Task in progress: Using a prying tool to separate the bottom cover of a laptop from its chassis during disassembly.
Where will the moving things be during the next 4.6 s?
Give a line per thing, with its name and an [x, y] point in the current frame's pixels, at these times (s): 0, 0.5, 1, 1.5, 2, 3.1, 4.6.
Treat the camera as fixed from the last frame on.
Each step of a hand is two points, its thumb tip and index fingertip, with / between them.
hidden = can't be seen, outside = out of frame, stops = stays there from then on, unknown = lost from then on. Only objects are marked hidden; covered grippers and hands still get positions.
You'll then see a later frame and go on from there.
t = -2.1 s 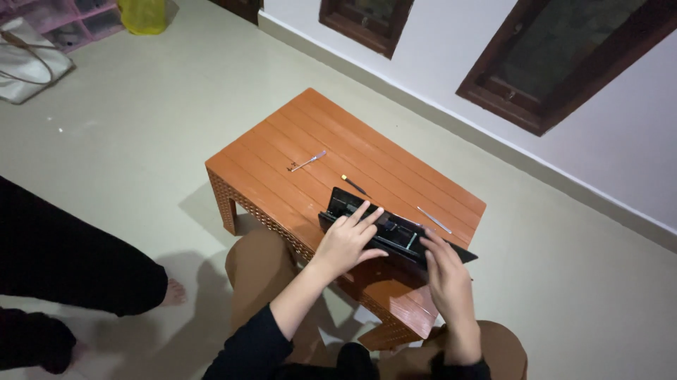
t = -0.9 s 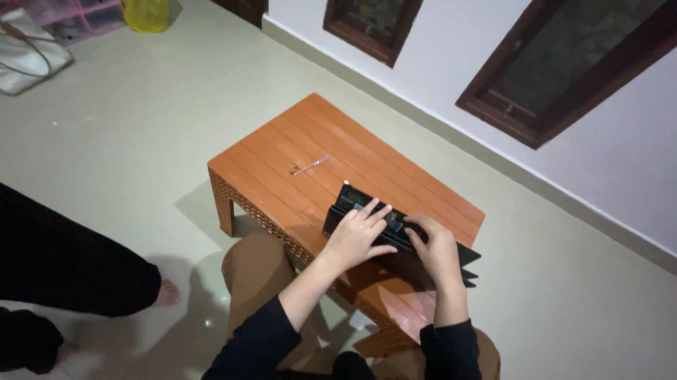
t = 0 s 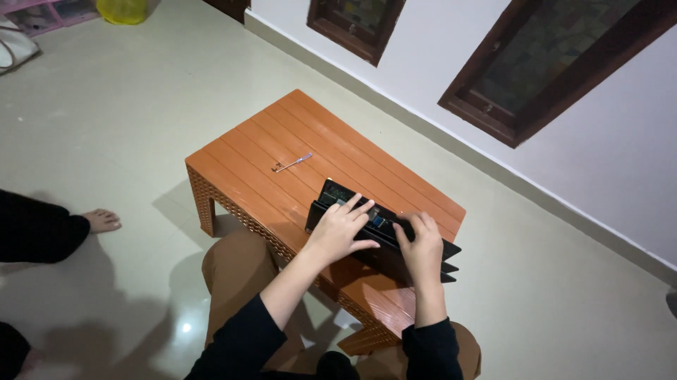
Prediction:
black laptop with loosened bottom cover: [381, 233] [381, 236] [382, 236] [384, 232] [387, 231] [389, 242] [411, 238]
left hand: [380, 246]/[367, 218] [382, 245]/[368, 217] [383, 245]/[368, 219] [384, 243]/[369, 216] [386, 245]/[372, 217] [255, 185]/[253, 182] [416, 266]/[419, 238]
right hand: [395, 227]/[398, 220] [395, 225]/[400, 220] [398, 224]/[399, 222] [377, 246]/[397, 225] [380, 250]/[399, 235] [384, 257]/[402, 243] [423, 268]/[426, 237]

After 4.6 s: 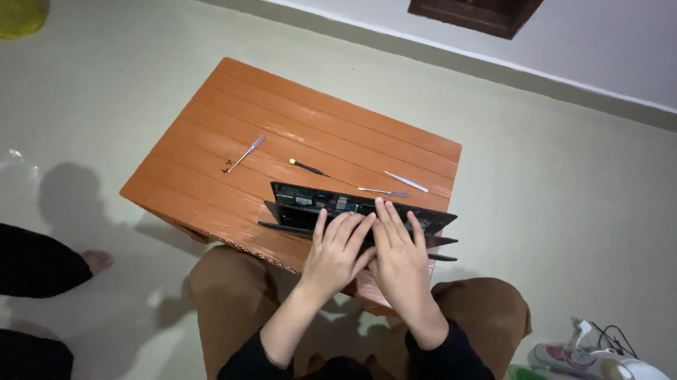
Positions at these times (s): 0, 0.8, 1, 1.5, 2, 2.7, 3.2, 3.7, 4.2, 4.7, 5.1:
black laptop with loosened bottom cover: [360, 220] [358, 226] [351, 223] [347, 220] [344, 223] [345, 230] [342, 235] [340, 241] [337, 236] [355, 210] [358, 214]
left hand: [375, 248]/[369, 217] [379, 249]/[377, 231] [392, 257]/[374, 231] [384, 253]/[387, 243] [386, 256]/[384, 253] [386, 264]/[383, 260] [379, 267]/[380, 267] [377, 277]/[378, 277] [376, 261]/[381, 256] [387, 238]/[384, 230] [388, 241]/[386, 235]
right hand: [381, 251]/[374, 216] [450, 221]/[419, 215] [446, 215]/[416, 215] [440, 203]/[413, 207] [438, 198]/[413, 205] [438, 198]/[416, 207] [433, 204]/[409, 211] [431, 209]/[407, 214] [429, 210]/[407, 216] [439, 241]/[422, 230] [432, 243]/[414, 222]

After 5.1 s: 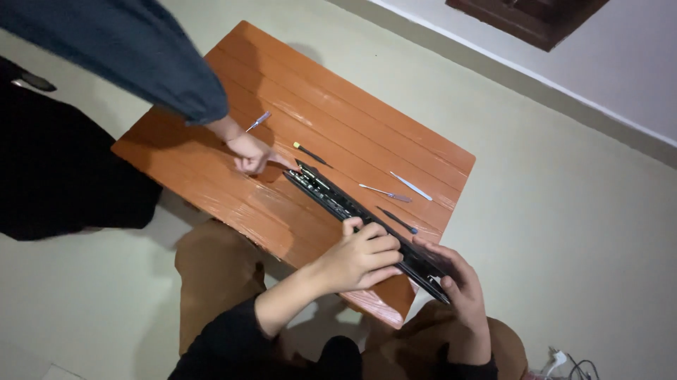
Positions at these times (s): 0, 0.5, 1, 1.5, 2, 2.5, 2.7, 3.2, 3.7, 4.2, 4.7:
black laptop with loosened bottom cover: [368, 228] [375, 214] [475, 206] [417, 233] [391, 240] [387, 228] [384, 222] [376, 228] [370, 234] [368, 235] [365, 242]
left hand: [395, 266]/[395, 259] [428, 262]/[442, 252] [532, 265]/[532, 261] [502, 280]/[507, 279] [443, 271]/[443, 264] [431, 261]/[430, 254] [431, 260]/[430, 251] [415, 267]/[417, 257] [405, 287]/[408, 276] [400, 289]/[402, 280] [399, 291]/[400, 283]
right hand: [441, 278]/[425, 247] [473, 268]/[446, 248] [514, 256]/[479, 241] [522, 260]/[482, 249] [496, 262]/[458, 253] [476, 258]/[456, 241] [441, 240]/[425, 227] [429, 231]/[416, 213] [431, 226]/[420, 211] [429, 227]/[419, 214] [426, 233]/[420, 224]

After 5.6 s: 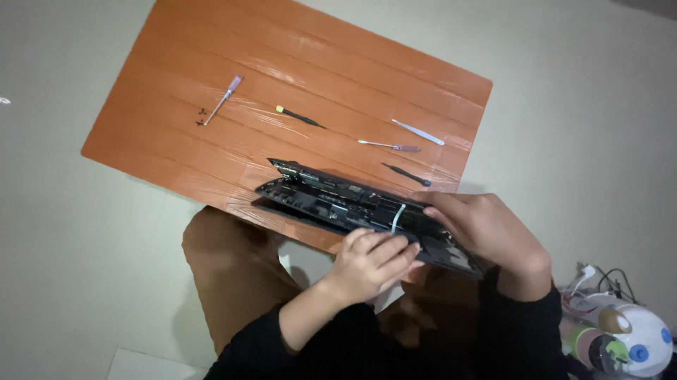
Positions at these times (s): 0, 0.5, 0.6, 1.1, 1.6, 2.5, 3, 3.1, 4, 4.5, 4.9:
black laptop with loosened bottom cover: [368, 216] [353, 210] [352, 216] [349, 242] [371, 263] [355, 246] [352, 239] [352, 241] [339, 260] [334, 267] [333, 271]
left hand: [419, 261]/[417, 251] [425, 261]/[426, 229] [410, 263]/[414, 225] [311, 248]/[295, 222] [321, 282]/[311, 274] [312, 286]/[305, 298] [309, 286]/[307, 297] [309, 285]/[307, 296] [290, 316]/[272, 289] [199, 265]/[171, 246] [207, 260]/[197, 231]
right hand: [431, 212]/[424, 203] [421, 207]/[431, 228] [419, 213]/[430, 231] [405, 245]/[408, 233] [362, 266]/[366, 238] [353, 244]/[355, 228] [343, 239]/[353, 225] [341, 238]/[353, 226] [347, 253]/[345, 239] [335, 255]/[339, 242] [335, 251]/[338, 240]

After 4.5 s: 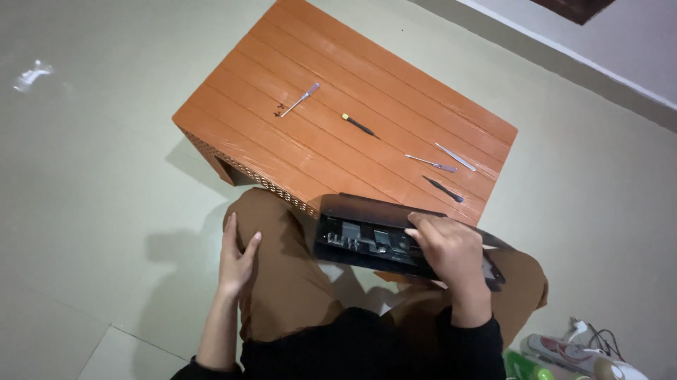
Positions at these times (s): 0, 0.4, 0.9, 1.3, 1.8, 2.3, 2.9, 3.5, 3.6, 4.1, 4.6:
black laptop with loosened bottom cover: [404, 239] [402, 242] [410, 238] [419, 234] [415, 231] [412, 224] stops
left hand: [261, 233]/[235, 213] [285, 221]/[280, 196] [267, 233]/[260, 208] [274, 220]/[290, 228] [307, 204]/[311, 199] [315, 194]/[324, 192] [323, 193]/[324, 194] [323, 199]/[323, 187] stops
right hand: [407, 227]/[411, 218] [408, 224]/[410, 217] [417, 216]/[414, 210] [423, 210]/[421, 206] [419, 209]/[421, 206] [417, 207]/[416, 199] stops

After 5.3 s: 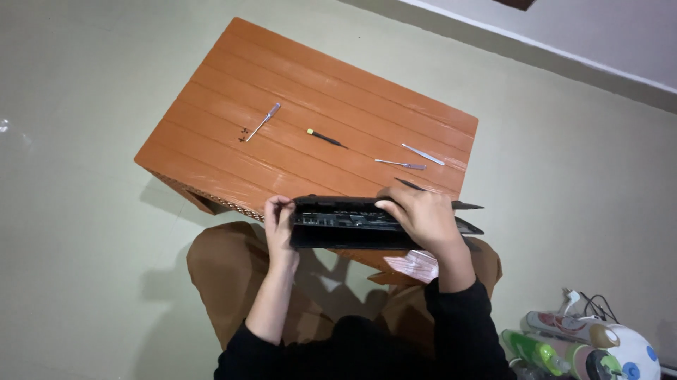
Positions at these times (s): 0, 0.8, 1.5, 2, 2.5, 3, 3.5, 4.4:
black laptop with loosened bottom cover: [381, 224] [381, 205] [383, 211] [381, 221] [379, 227] stops
left hand: [290, 204]/[290, 200] [328, 223]/[298, 200] [329, 226]/[302, 205] [321, 236]/[303, 214] [321, 240]/[293, 218] [312, 248]/[283, 227] [309, 250]/[284, 232] [314, 248]/[288, 228]
right hand: [380, 202]/[382, 198] [383, 188]/[381, 181] [475, 208]/[475, 204] [466, 219]/[466, 215] [466, 222]/[469, 220] [462, 229]/[462, 219] stops

